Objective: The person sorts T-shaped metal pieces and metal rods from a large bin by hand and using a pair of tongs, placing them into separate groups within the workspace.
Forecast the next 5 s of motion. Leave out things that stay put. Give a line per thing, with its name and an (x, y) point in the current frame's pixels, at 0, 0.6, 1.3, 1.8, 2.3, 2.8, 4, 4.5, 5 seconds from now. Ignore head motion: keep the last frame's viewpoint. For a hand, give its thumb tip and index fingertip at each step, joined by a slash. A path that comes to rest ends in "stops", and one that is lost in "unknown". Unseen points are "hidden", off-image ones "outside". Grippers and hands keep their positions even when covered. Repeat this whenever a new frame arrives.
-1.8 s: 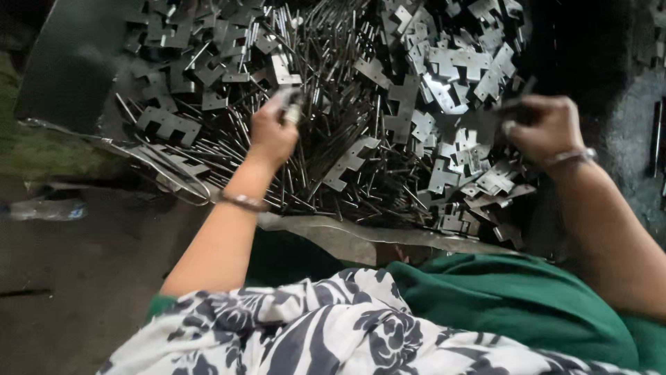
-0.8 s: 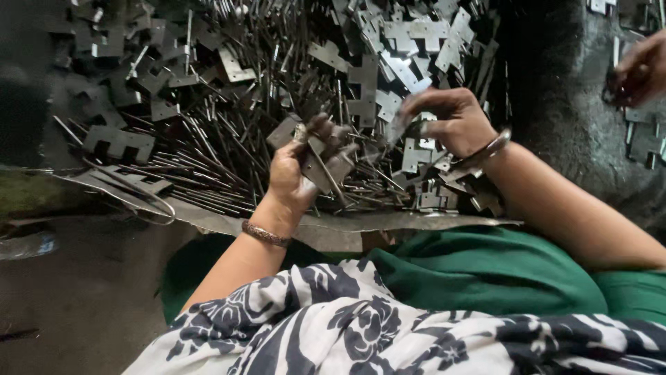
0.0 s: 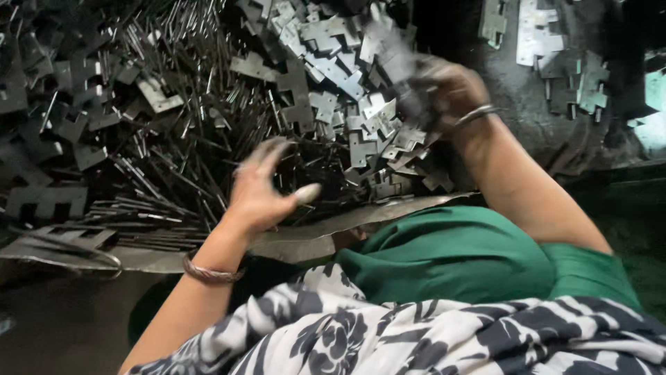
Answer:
notched steel hinge leaf: hidden (276, 153) (179, 144) (231, 148) (269, 154) (237, 167) outside (564, 31) (573, 38)
left hand: (311, 191)/(285, 143) (271, 163)/(270, 130) (186, 179)/(163, 146) (243, 160)/(228, 134) (260, 180)/(255, 162) (265, 170)/(284, 160) (165, 135)/(126, 97) (163, 132)/(127, 126) (170, 137)/(109, 123)
right hand: (426, 78)/(404, 60) (400, 110)/(381, 97) (395, 106)/(390, 104) (359, 135)/(351, 112) (402, 74)/(392, 77) (324, 119)/(316, 70) (552, 22)/outside (582, 28)/(583, 14) (362, 126)/(351, 110)

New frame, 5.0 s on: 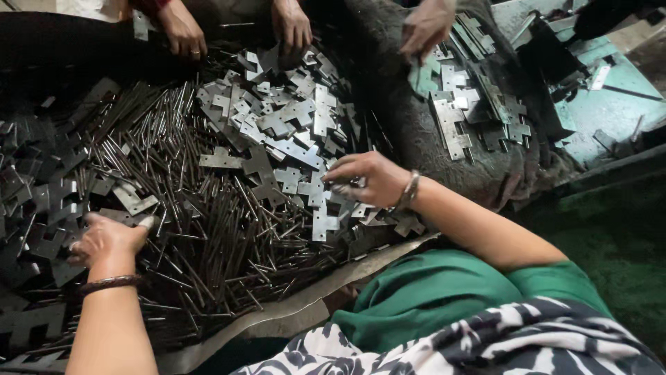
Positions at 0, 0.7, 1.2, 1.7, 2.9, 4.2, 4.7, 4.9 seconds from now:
long metal tongs: hidden hidden hidden hidden (289, 145) (179, 139) (196, 162) (197, 182)
left hand: (152, 222)/(88, 219) (150, 253)/(136, 240) (145, 270)/(129, 251) (146, 276)/(123, 257) (108, 305)/(105, 296) (53, 265)/(5, 264) (73, 270)/(49, 269) (73, 270)/(46, 269)
right hand: (336, 192)/(323, 179) (476, 127)/(459, 100) (473, 117)/(466, 98) (482, 92)/(472, 76) (288, 183)/(263, 176) (206, 166)/(212, 146) (214, 178)/(226, 160) (222, 200)/(227, 180)

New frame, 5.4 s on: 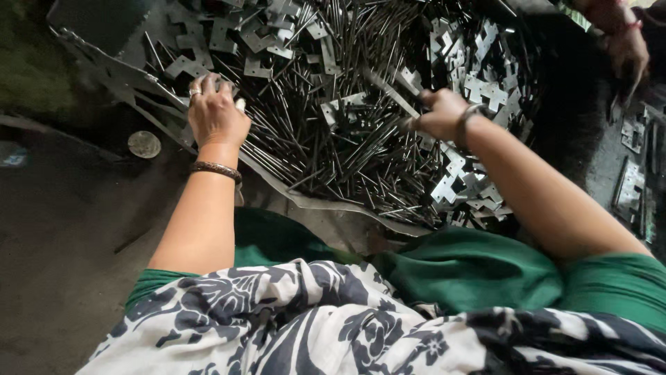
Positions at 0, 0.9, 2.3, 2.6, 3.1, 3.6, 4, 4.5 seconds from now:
long metal tongs: (395, 92) (472, 112) (514, 133) (532, 119) (358, 45) (425, 85) (464, 68) (397, 119)
right hand: (400, 130)/(416, 101) (473, 150)/(490, 104) (568, 175)/(559, 132) (566, 155)/(571, 105) (380, 78)/(387, 28) (468, 114)/(460, 84) (494, 118)/(510, 65) (458, 144)/(432, 104)

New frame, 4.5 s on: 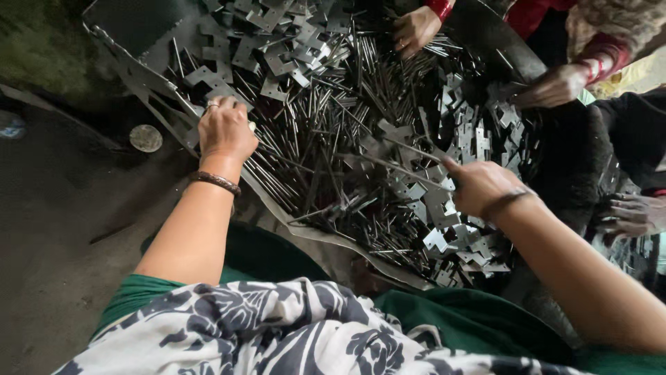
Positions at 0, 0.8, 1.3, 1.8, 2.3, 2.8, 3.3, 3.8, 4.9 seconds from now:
long metal tongs: (411, 164) (395, 35) (309, 35) (351, 135) outside (347, 113) (294, 9) (370, 101) (298, 99)
left hand: (248, 125)/(244, 115) (244, 106)/(239, 92) (256, 115)/(243, 85) (258, 100)/(247, 68) (253, 107)/(251, 70) (256, 113)/(251, 78) (256, 114)/(256, 75) (254, 111)/(251, 70) (237, 99)/(237, 43)
right hand: (468, 198)/(446, 155) (406, 69)/(420, 70) (317, 72)/(323, 73) (405, 162)/(385, 122) (311, 33)/outside (397, 141)/(383, 103) (307, 22)/(317, 25) (412, 142)/(404, 99) (353, 137)/(340, 95)

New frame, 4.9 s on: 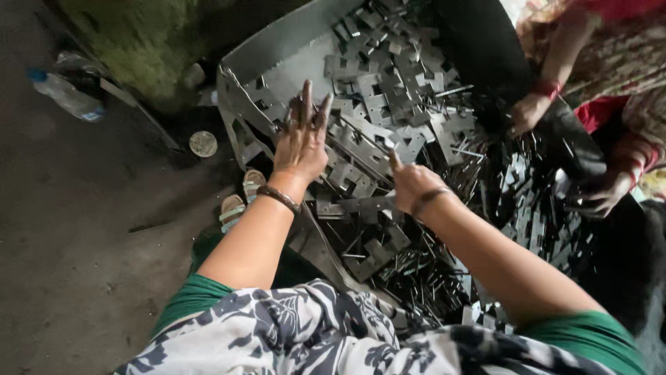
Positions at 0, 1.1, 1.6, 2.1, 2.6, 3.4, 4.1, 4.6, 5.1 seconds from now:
long metal tongs: (362, 146) (518, 253) (461, 215) (510, 225) (512, 201) (481, 225) (450, 248) (483, 229) (464, 196)
left hand: (314, 137)/(330, 93) (336, 240)/(351, 196) (343, 277)/(360, 245) (357, 236)/(365, 228) (397, 242)/(407, 206) (365, 220)/(362, 205) (382, 223)/(379, 182) (375, 282)/(405, 258) (364, 278)/(382, 245)
right hand: (407, 190)/(401, 150) (528, 306)/(539, 272) (479, 271)/(486, 237) (515, 277)/(523, 252) (512, 252)/(522, 228) (362, 154)/(363, 145) (500, 290)/(476, 252) (491, 277)/(489, 249) (467, 236)/(477, 215)

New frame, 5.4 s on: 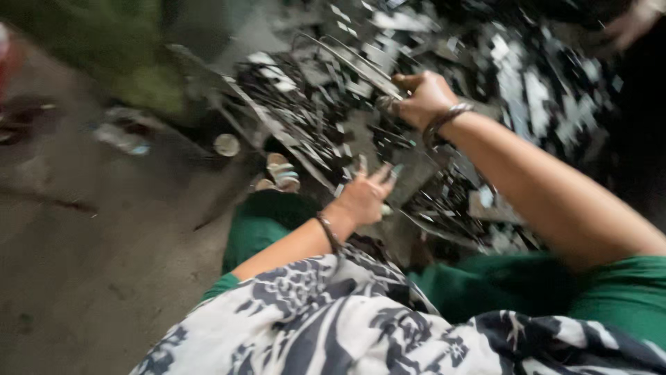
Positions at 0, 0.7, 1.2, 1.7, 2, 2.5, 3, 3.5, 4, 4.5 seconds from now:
long metal tongs: (359, 71) (294, 70) stops
shiny notched hinge plate: hidden hidden hidden (460, 128) (462, 105) (389, 114) (478, 200) (488, 213) (496, 164) outside
dark steel hinge leaf: hidden hidden hidden hidden hidden (556, 152) (569, 164) (604, 173) (506, 172) outside
left hand: (384, 208)/(392, 172) (383, 193)/(394, 171) (424, 180)/(426, 157) (443, 145)/(456, 138) (447, 130)/(469, 121) (388, 62)/(407, 63) (462, 225)/(463, 216) (462, 212)/(479, 205) (495, 151)/(511, 156) (464, 183)/(492, 152)
right hand: (385, 105)/(395, 78) (575, 163)/(570, 130) (495, 224)/(498, 195) (548, 198)/(549, 171) (518, 188)/(521, 167) (548, 181)/(558, 168) (605, 164)/(606, 149) (613, 170)/(630, 155) (526, 185)/(539, 144) outside

